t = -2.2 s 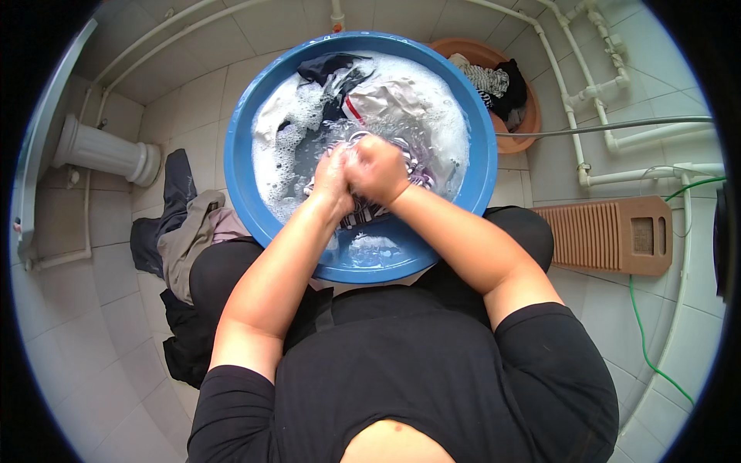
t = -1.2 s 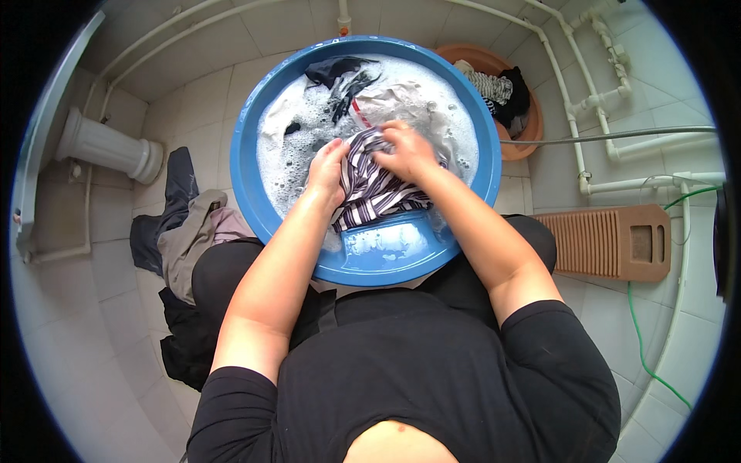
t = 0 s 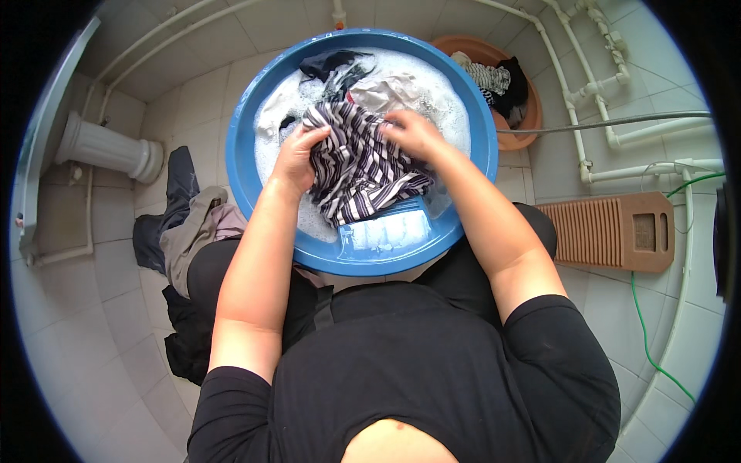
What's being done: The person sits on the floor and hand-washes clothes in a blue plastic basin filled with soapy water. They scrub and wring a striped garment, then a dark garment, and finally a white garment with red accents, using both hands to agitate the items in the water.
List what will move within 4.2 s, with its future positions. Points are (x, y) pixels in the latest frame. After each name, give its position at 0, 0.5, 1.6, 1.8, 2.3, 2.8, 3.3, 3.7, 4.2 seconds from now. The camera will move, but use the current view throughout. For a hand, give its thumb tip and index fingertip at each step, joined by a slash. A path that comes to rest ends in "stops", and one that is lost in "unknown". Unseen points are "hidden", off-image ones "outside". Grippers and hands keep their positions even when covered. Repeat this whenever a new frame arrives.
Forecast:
purple and white striped garment: (359, 164) (356, 179) (361, 169) (362, 189) (363, 185) (352, 181) (358, 192) (362, 181) (359, 175)
left hand: (328, 129)/(338, 120) (337, 137)/(334, 119) (329, 147)/(309, 124) (342, 168)/(336, 126) (349, 157)/(329, 162) (324, 127)/(334, 127) (341, 139)/(351, 144) (336, 128)/(364, 134) (336, 143)/(334, 131)
right hand: (380, 126)/(386, 117) (358, 150)/(360, 129) (381, 130)/(393, 115) (373, 169)/(362, 160) (385, 130)/(393, 120) (356, 143)/(363, 136) (346, 140)/(355, 150) (375, 108)/(387, 110) (377, 144)/(386, 131)

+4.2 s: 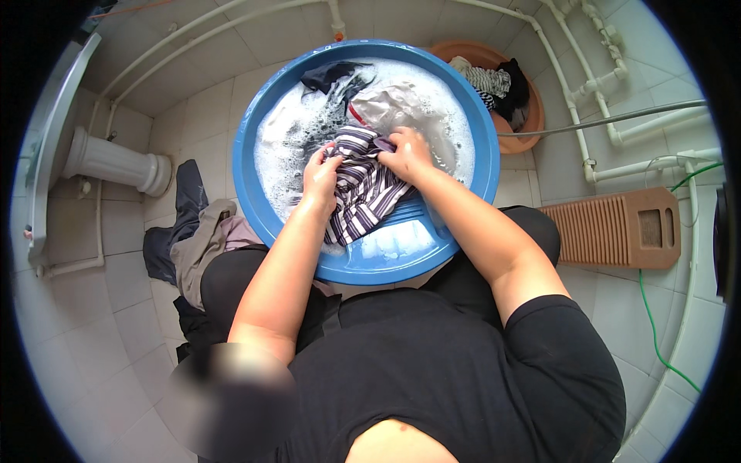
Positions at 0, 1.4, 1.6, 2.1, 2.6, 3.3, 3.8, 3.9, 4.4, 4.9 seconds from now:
purple and white striped garment: (364, 185) (361, 188) (354, 196) (362, 207) (373, 175) (370, 185) (383, 179) (388, 179) (372, 190) (369, 185)
left hand: (340, 155)/(337, 143) (324, 148)/(323, 148) (324, 137)/(346, 137) (341, 150)/(360, 151) (356, 143)/(336, 111) (341, 153)/(347, 145) (336, 143)/(352, 139) (341, 153)/(354, 148) (343, 144)/(367, 146) (330, 144)/(350, 142)
right hand: (380, 154)/(388, 140) (385, 158)/(395, 142) (352, 163)/(354, 142) (349, 158)/(360, 164) (419, 134)/(421, 121) (390, 158)/(403, 139) (317, 224)/(327, 208) (332, 202)/(345, 191) (366, 141)/(378, 133) (381, 152)/(384, 138)

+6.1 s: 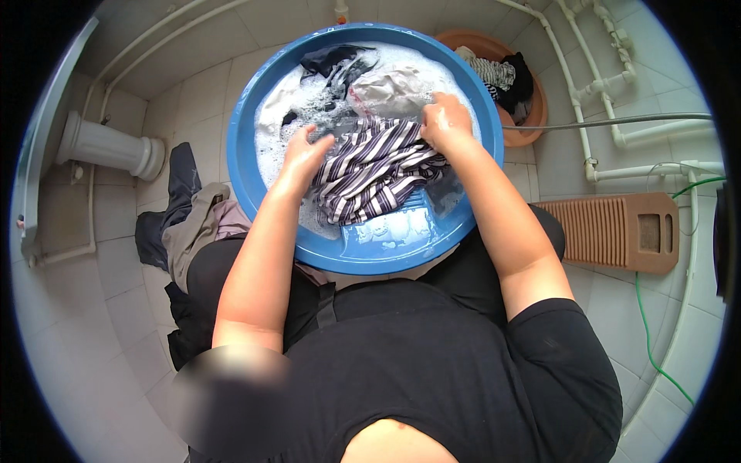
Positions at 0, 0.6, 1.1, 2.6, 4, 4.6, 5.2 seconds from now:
purple and white striped garment: (373, 168) (365, 171) (377, 178) (386, 176) (383, 174) (359, 147) (365, 149)
left hand: (335, 136)/(316, 128) (312, 120)/(330, 118) (352, 131)/(369, 134) (356, 176)/(343, 169) (370, 154)/(368, 140) (275, 106)/(302, 101) (328, 134)/(308, 128)
right hand: (420, 126)/(421, 114) (361, 145)/(364, 130) (362, 134)/(374, 133) (402, 146)/(412, 131) (380, 156)/(387, 137) (437, 110)/(427, 114) (371, 132)/(383, 121)

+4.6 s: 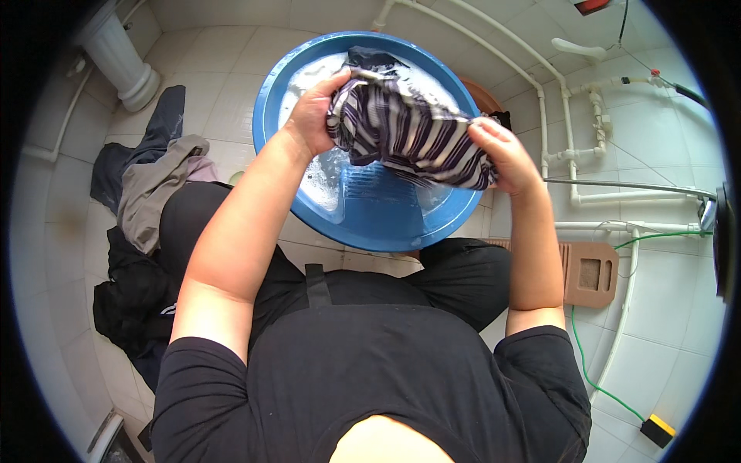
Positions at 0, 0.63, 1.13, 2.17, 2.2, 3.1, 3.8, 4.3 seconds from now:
purple and white striped garment: (403, 133) (368, 147) (409, 153) (398, 153) (399, 153) (385, 148) (380, 180) (384, 172)
left hand: (347, 71)/(371, 79) (345, 122)/(325, 111) (353, 121)/(368, 131) (329, 107)/(347, 117) (333, 107)/(350, 120) (378, 96)/(381, 104) (330, 174)/(327, 160) (354, 122)/(368, 132)
right hand: (474, 128)/(461, 128) (378, 134)/(390, 129) (349, 138)/(358, 139) (337, 145)/(344, 137) (333, 152)/(342, 143) (406, 136)/(416, 144) (418, 168)/(430, 169) (414, 160)/(425, 159)

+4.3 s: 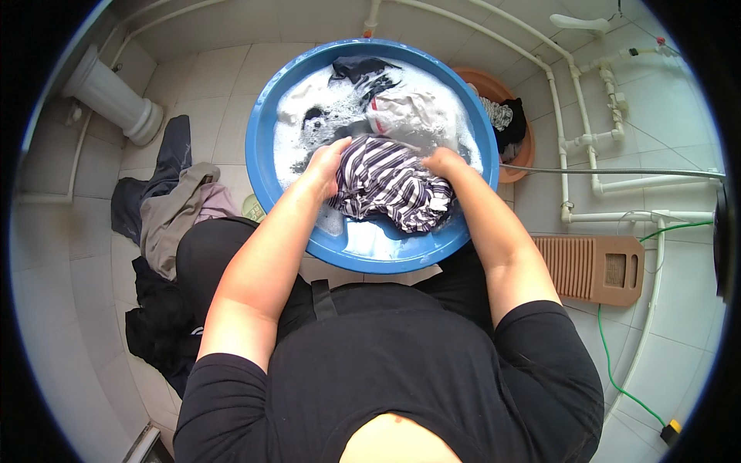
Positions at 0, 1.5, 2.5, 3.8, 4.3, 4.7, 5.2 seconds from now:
purple and white striped garment: (389, 183) (387, 181) (411, 188) (388, 101) (355, 96) (334, 145) (347, 138)
left hand: (349, 138)/(366, 145) (346, 138)/(356, 141) (353, 143)/(363, 154) (380, 171)/(349, 109) (323, 127)/(324, 119) (319, 170)/(318, 125) (336, 161)/(339, 135)
right hand: (420, 166)/(433, 162) (395, 150)/(412, 134) (348, 166)/(360, 175) (401, 45)/(406, 30) (414, 45)/(418, 35) (355, 150)/(359, 113) (346, 147)/(354, 132)

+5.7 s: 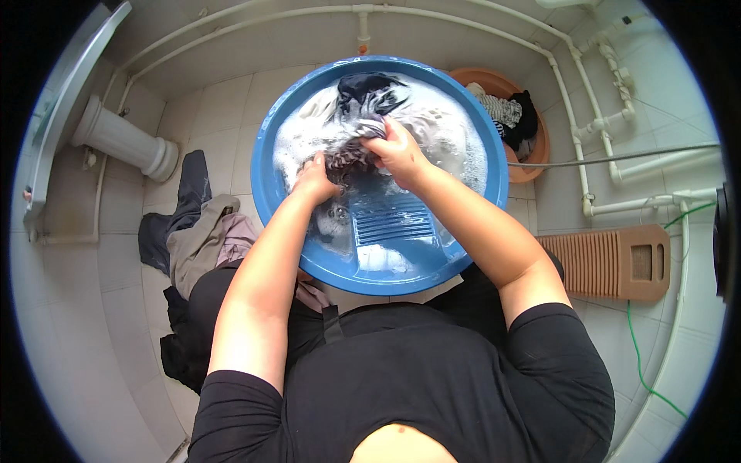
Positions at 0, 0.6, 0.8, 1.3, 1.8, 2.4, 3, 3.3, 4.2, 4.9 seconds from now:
purple and white striped garment: (357, 148) (363, 158) (381, 169) (385, 195) (385, 208) (393, 214) (393, 216) (393, 223) (386, 204) (378, 166)
left hand: (337, 191)/(317, 154) (335, 145)/(364, 135) (340, 163)/(382, 147) (340, 150)/(356, 151) (384, 221)/(377, 210) (387, 205)/(383, 199) (388, 207)/(382, 200) (388, 215)/(384, 224) (349, 175)/(351, 187) (358, 189)/(356, 158)
right hand: (363, 141)/(361, 132) (417, 152)/(408, 161) (420, 139)/(391, 147) (403, 163)/(377, 168) (395, 218)/(402, 204) (395, 214)/(400, 195) (392, 222)/(399, 200) (391, 231)/(397, 223) (399, 196)/(408, 184) (409, 181)/(406, 159)

